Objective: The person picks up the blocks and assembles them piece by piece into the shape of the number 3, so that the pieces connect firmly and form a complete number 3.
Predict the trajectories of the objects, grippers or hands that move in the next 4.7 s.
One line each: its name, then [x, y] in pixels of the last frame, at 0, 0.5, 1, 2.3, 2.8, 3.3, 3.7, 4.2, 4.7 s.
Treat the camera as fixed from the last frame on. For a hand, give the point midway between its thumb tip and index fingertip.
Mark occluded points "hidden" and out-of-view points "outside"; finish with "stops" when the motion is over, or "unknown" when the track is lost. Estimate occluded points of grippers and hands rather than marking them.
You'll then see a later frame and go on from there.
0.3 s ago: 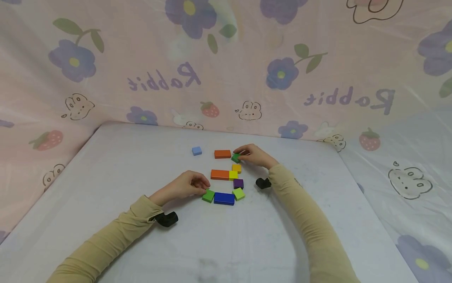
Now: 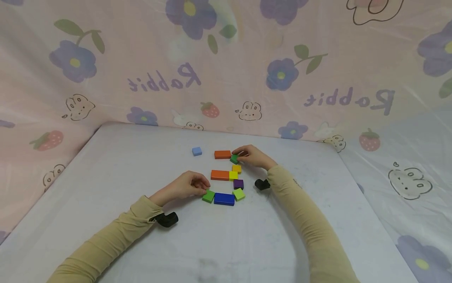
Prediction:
right hand: [236, 157] [236, 158] [236, 158] [236, 158] [234, 148] [228, 150] [225, 153] stops

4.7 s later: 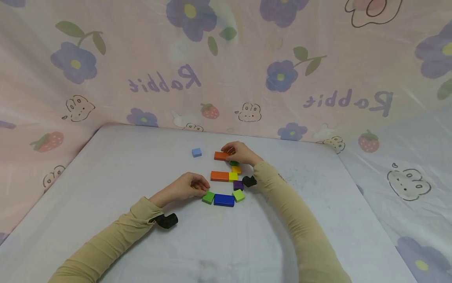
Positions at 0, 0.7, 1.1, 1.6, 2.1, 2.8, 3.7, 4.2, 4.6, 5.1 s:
left hand: [209, 192] [209, 192] [209, 192] [208, 192] [209, 192] [209, 192] [197, 158] [190, 147] [195, 151] [197, 154]

